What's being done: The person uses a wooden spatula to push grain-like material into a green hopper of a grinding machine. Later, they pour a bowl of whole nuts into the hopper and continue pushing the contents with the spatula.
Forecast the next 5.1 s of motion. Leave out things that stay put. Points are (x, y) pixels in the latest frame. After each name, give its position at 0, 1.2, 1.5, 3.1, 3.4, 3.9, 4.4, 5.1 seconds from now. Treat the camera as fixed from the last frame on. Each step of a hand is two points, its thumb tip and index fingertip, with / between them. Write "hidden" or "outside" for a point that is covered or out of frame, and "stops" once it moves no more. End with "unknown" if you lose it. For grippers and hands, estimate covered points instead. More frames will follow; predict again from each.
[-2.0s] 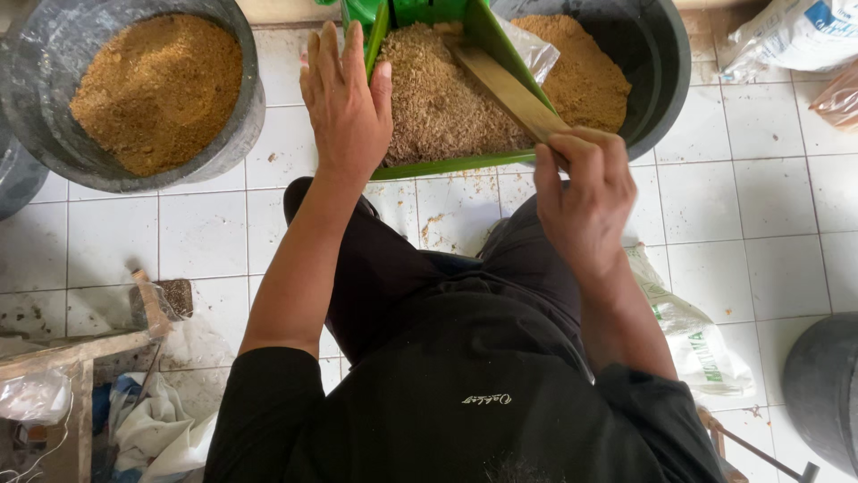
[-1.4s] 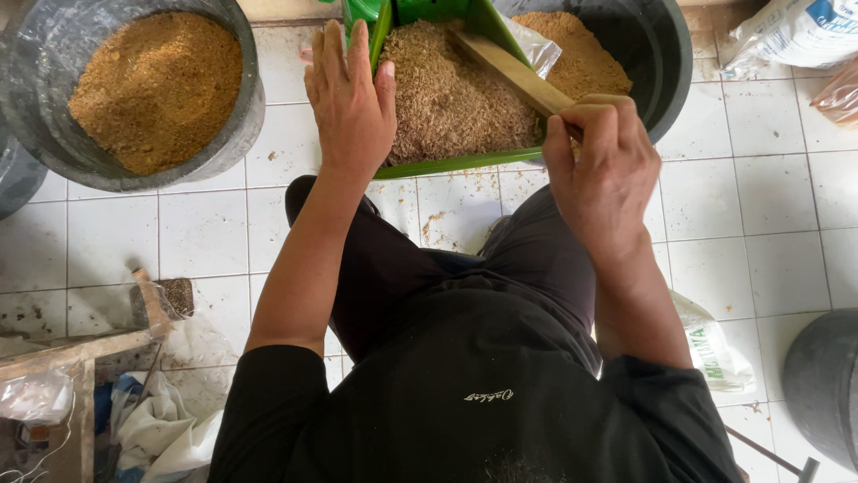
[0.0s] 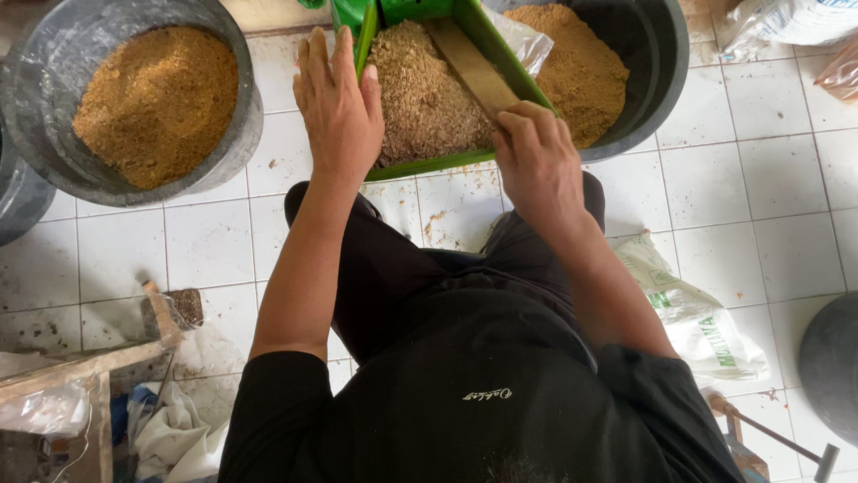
wooden spatula: (476, 74) (528, 90) (498, 80) (592, 93) (597, 105) (524, 82) (555, 92) (556, 72)
left hand: (371, 71)/(342, 32) (370, 73)/(345, 33) (372, 72)/(347, 34) (230, 245)/(238, 266) (294, 396)/(291, 398) (233, 230)/(223, 221) (374, 31)/(394, 27) (399, 35)/(392, 48)
right hand: (493, 133)/(505, 121) (560, 131)/(580, 131) (519, 141)/(536, 132) (660, 143)/(681, 135) (665, 137)/(704, 129) (567, 108)/(591, 112) (600, 145)/(625, 140) (574, 120)/(598, 106)

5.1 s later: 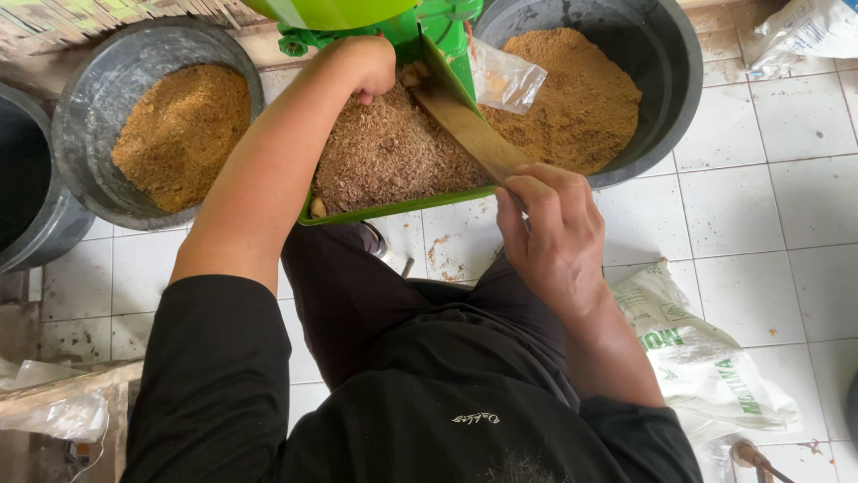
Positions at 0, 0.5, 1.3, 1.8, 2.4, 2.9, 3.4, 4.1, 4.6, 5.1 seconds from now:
wooden spatula: (472, 134) (463, 140) (449, 128) (439, 124) (454, 141) (433, 124) (471, 152) (436, 150) (426, 127) (445, 127)
left hand: (372, 79)/(368, 90) (375, 80)/(369, 85) (369, 80)/(381, 80) (377, 77)/(374, 78) (369, 83)/(363, 91) (369, 80)/(364, 83) (390, 74)/(419, 60) (347, 146)/(347, 130) (352, 76)/(355, 75) (381, 78)/(375, 69)
right hand: (498, 179)/(512, 169) (487, 192)/(505, 183) (475, 180)/(487, 171) (468, 188)/(480, 178) (487, 194)/(499, 187) (455, 184)/(467, 175) (515, 207)/(530, 203) (465, 189)/(477, 185) (460, 185)/(468, 173) (472, 196)/(481, 180)

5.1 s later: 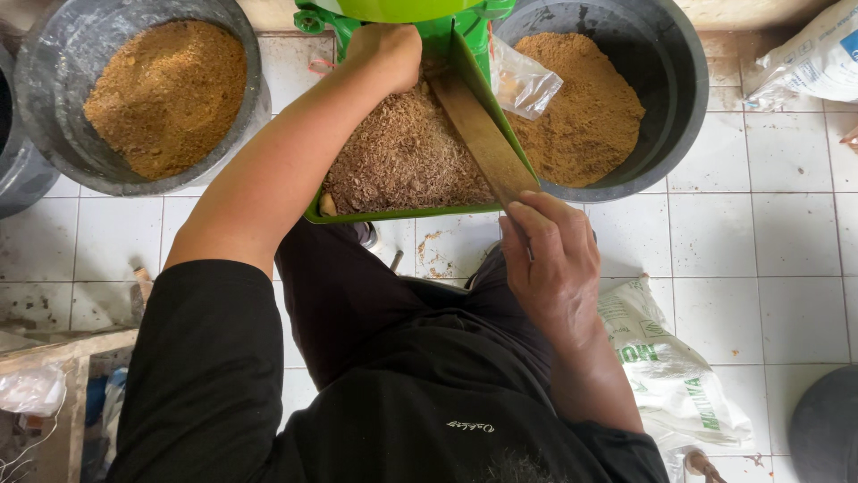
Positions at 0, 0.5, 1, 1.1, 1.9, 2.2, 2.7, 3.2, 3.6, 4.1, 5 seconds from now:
wooden spatula: (485, 142) (499, 154) (495, 175) (491, 179) (449, 144) (464, 151) (483, 163) (474, 141) (433, 133) (464, 150) (511, 172)
left hand: (401, 69)/(395, 58) (404, 65)/(400, 64) (226, 107)/(225, 105) (182, 150)/(179, 149) (249, 343)/(237, 337) (213, 208)/(192, 192) (296, 117)/(261, 68) (340, 120)/(307, 79) (335, 123)/(309, 83) (346, 80)/(345, 51) (409, 65)/(410, 67)
right hand: (503, 216)/(517, 203) (524, 225)/(540, 214) (548, 223)/(563, 232) (552, 224)/(566, 234) (480, 196)/(488, 190) (504, 207)/(517, 207) (533, 208)/(548, 218) (507, 175)/(527, 185) (471, 181)/(483, 181) (508, 201)/(520, 204) (546, 233)/(564, 235)

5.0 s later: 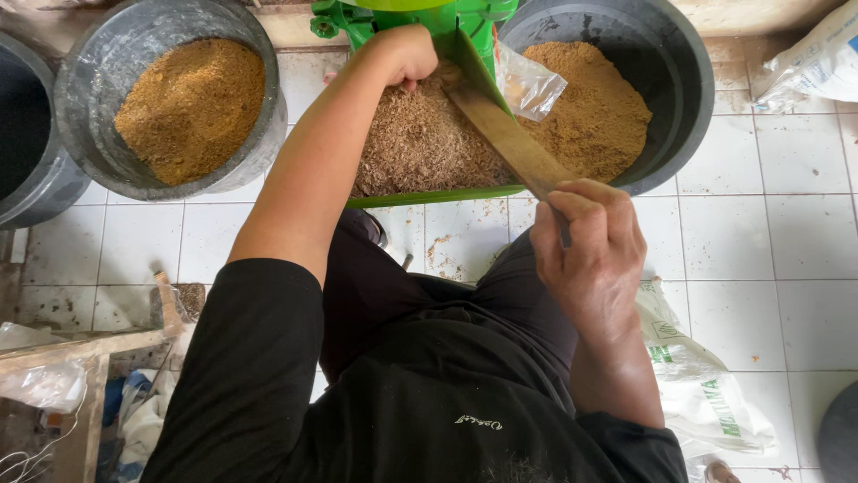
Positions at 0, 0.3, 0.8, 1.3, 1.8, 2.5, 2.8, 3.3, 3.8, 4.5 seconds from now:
wooden spatula: (509, 142) (513, 147) (525, 155) (488, 125) (473, 121) (501, 141) (502, 137) (497, 158) (475, 116) (492, 141)
left hand: (417, 64)/(418, 67) (415, 69)/(421, 72) (402, 86)/(444, 85) (388, 77)/(429, 79) (398, 74)/(396, 76) (396, 87)/(426, 97) (398, 82)/(429, 85) (394, 94)/(433, 98) (403, 72)/(429, 68) (413, 67)/(437, 66)
right hand: (545, 201)/(561, 200) (545, 208)/(561, 205) (566, 221)/(588, 225) (514, 184)/(528, 176) (495, 181)/(508, 172) (534, 198)/(549, 191) (535, 189)/(553, 188) (532, 228)/(550, 220) (495, 170)/(506, 161) (521, 204)/(531, 188)

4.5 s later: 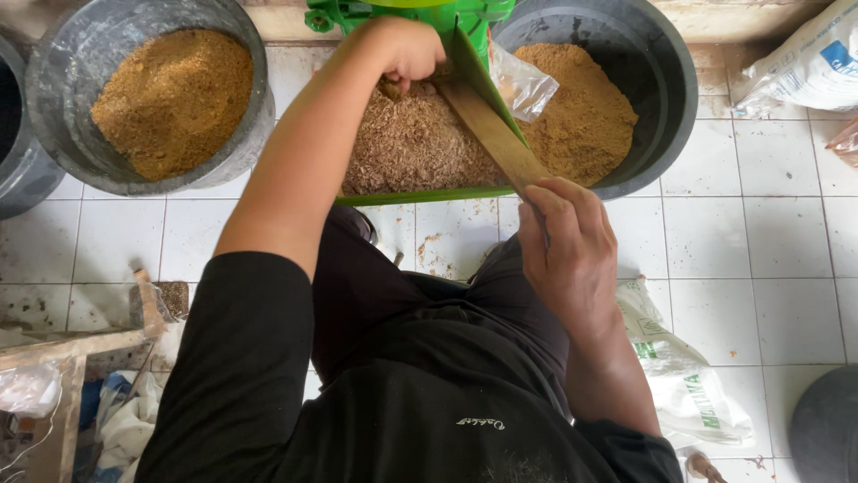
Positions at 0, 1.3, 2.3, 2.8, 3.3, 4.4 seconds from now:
wooden spatula: (496, 140) (494, 136) (659, 198) (777, 415) (647, 369) (718, 277)
left hand: (409, 64)/(433, 64) (361, 129)/(367, 116) (361, 114)/(380, 99) unknown
right hand: (523, 203)/(534, 187) (560, 203)/(574, 203) (699, 235)/(695, 239) (812, 434)/(802, 442) (667, 370)/(671, 377) (766, 313)/(763, 318)

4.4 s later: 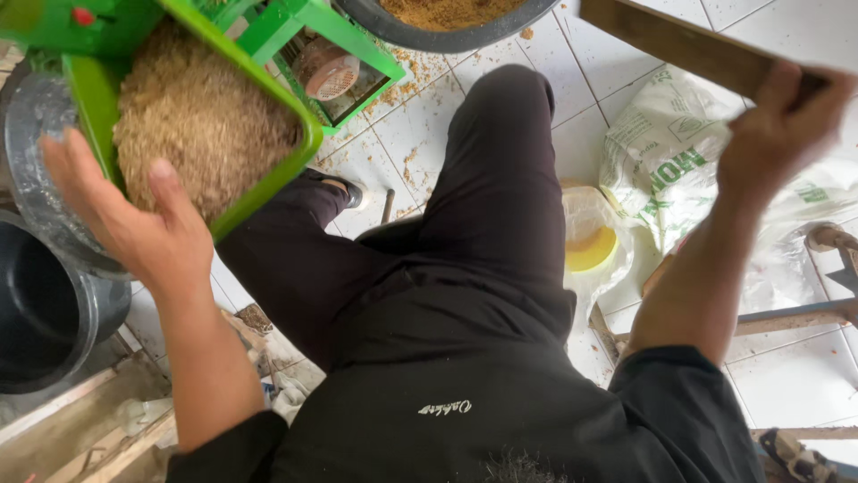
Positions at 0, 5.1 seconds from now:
wooden spatula: (704, 51) outside
left hand: (160, 172)/(75, 142) (135, 284)/(115, 272)

